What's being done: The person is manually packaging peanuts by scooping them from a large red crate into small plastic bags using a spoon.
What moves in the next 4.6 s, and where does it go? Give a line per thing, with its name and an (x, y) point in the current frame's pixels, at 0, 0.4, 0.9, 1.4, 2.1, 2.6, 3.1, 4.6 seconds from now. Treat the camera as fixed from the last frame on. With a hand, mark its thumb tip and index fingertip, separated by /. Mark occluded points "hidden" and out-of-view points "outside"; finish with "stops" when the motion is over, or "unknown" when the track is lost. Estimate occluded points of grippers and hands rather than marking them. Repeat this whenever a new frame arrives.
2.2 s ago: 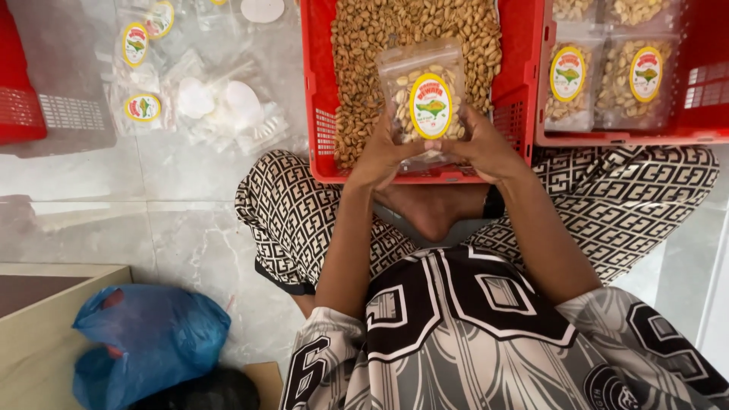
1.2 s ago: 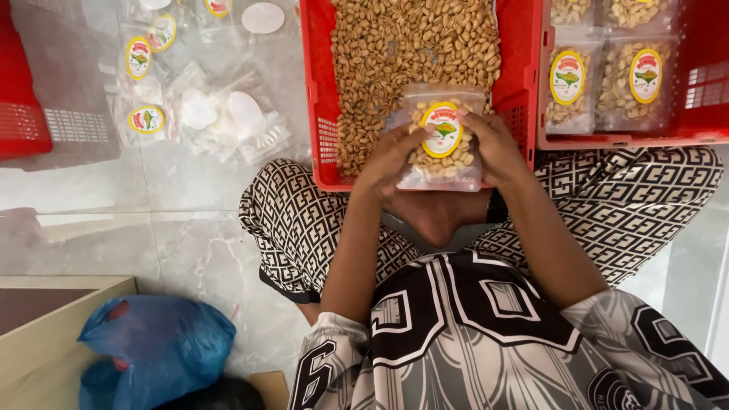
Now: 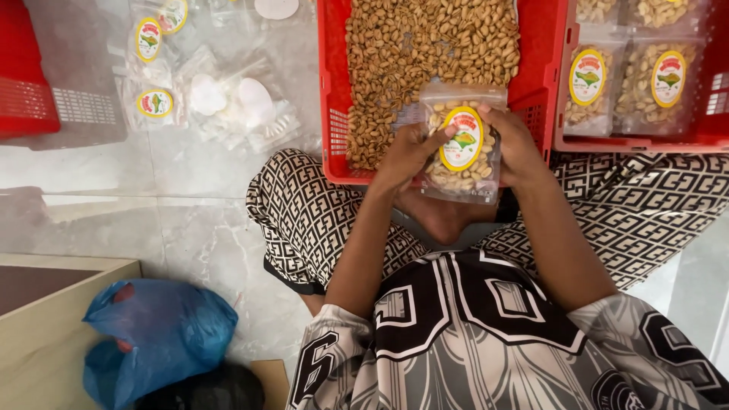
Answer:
filled peanut bag with yellow label: (461, 142) (459, 137) (456, 142) (448, 148) (470, 117) (460, 116) (464, 116) (460, 103)
left hand: (468, 123)/(460, 140) (431, 125)/(433, 138) (448, 115)/(446, 134) (452, 113)/(443, 121) (479, 143)/(453, 140) (467, 133)/(458, 124) (472, 140)/(465, 143) (461, 138)/(428, 85)
right hand: (471, 107)/(466, 131) (475, 107)/(475, 127) (470, 110)/(472, 131) (461, 124)/(456, 122) (494, 89)/(488, 95) (469, 114)/(467, 118) (471, 118)/(470, 116) (455, 135)/(449, 119)

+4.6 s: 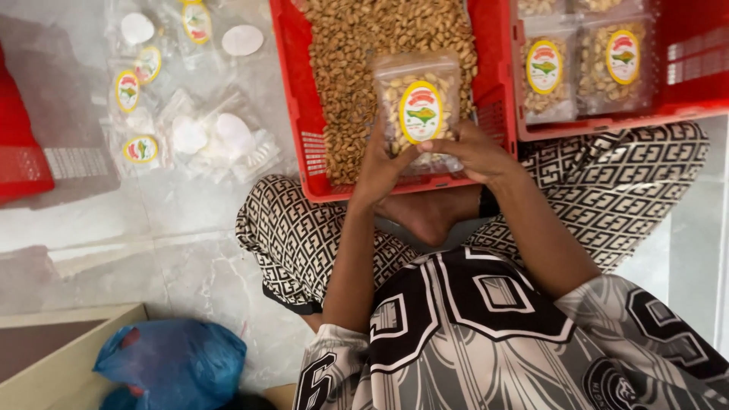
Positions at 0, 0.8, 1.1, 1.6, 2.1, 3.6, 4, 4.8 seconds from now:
filled peanut bag with yellow label: (420, 113) (411, 110) (412, 109) (496, 44) outside outside outside outside
left hand: (425, 145)/(389, 99) (428, 155)/(400, 98) (431, 159)/(404, 100) (425, 149)/(427, 117) (420, 135)/(425, 115) (245, 194)/(225, 184) (236, 179)/(235, 174) (273, 83)/(268, 54)
right hand: (420, 143)/(414, 128) (440, 133)/(433, 117) (431, 128)/(424, 118) (505, 57)/(515, 42) outside outside (459, 88)/(464, 50) (470, 86)/(473, 52)

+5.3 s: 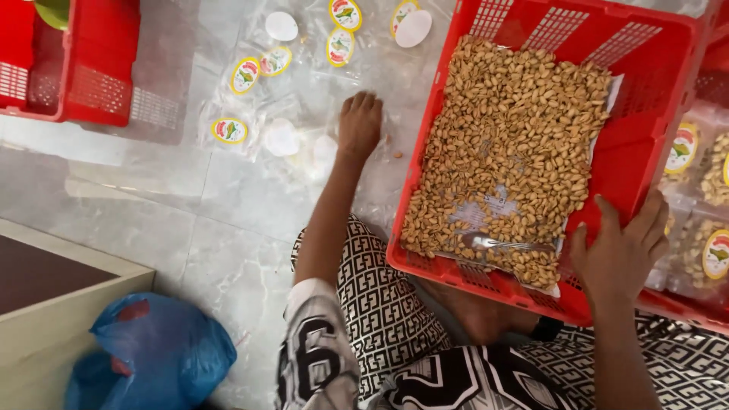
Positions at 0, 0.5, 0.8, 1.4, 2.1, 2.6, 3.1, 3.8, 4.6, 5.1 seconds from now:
clear zip bag with oval label: (413, 28) (397, 39) (372, 93) (498, 197) (520, 224) (551, 213) (526, 218) (517, 220) (515, 232) (517, 229)
clear zip bag with white oval: (362, 105) (354, 130) stops
left hand: (372, 114)/(378, 104) (371, 99)/(382, 80) (353, 121)/(353, 106) (436, 192)/(427, 168) (468, 216)/(459, 191) (505, 235)/(513, 213) (518, 254)/(505, 251) (510, 253)/(505, 252) (523, 263)/(519, 252) (523, 250)/(547, 229)
right hand: (584, 228)/(599, 202) (580, 226)/(597, 202) (581, 222)/(596, 199) (572, 231)/(557, 211) (560, 239)/(558, 239) (544, 245)/(554, 247) (522, 255)/(530, 259) (527, 256)/(523, 256) (527, 244)/(527, 241) (512, 259)/(528, 240)

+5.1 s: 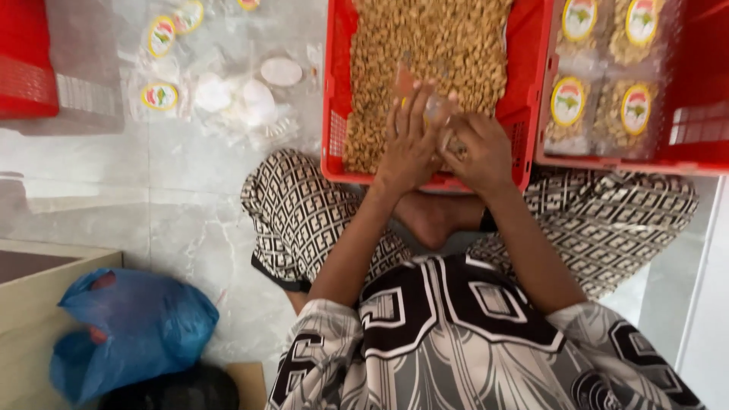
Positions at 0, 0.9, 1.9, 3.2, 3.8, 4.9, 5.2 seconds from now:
clear zip bag with oval label: (431, 110) (429, 119) (427, 126) (407, 124) (410, 127) (366, 111) (373, 113)
metal spoon: hidden hidden (455, 144) (497, 46) (469, 67) (440, 117) (446, 120)
left hand: (444, 134)/(451, 98) (440, 134)/(440, 113) (448, 138)/(423, 100) (432, 135)/(396, 97) (436, 136)/(394, 94) (400, 111)/(355, 96) (408, 123)/(360, 98)
right hand: (437, 146)/(448, 124) (436, 142)/(450, 136) (460, 137)/(456, 123) (495, 92)/(503, 55) (489, 96)/(479, 84) (455, 128)/(439, 114) (462, 131)/(445, 120)

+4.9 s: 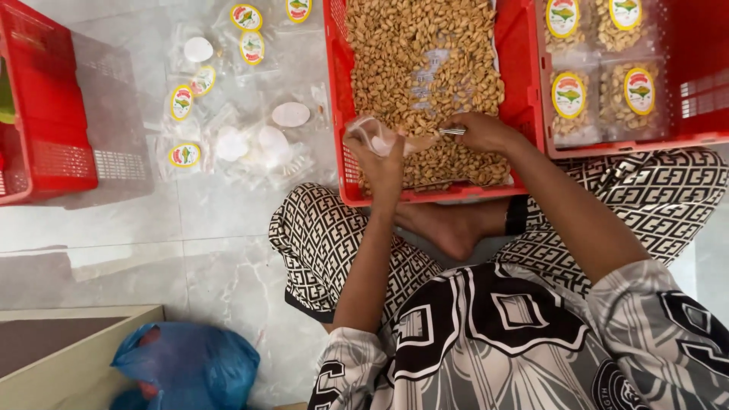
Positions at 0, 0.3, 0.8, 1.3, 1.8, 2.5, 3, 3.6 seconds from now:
clear zip bag with oval label: (376, 138) (383, 138) (403, 135) (399, 136) (393, 137) (387, 139) (408, 139) (418, 146)
metal spoon: (447, 132) (453, 134) (467, 117) (454, 107) (446, 147) (457, 165) (468, 127) (431, 137)
left hand: (408, 132)/(364, 126) (417, 142)/(369, 127) (427, 139)/(375, 121) (429, 142)/(378, 123) (429, 142)/(378, 118) (422, 139)/(370, 119) (432, 144)/(387, 116) (436, 150)/(400, 127)
right hand: (463, 139)/(445, 130) (470, 141)/(452, 134) (493, 125)/(478, 112) (499, 126)/(471, 106) (466, 161)/(452, 151) (476, 159)/(464, 158) (499, 126)/(485, 125) (442, 141)/(434, 133)

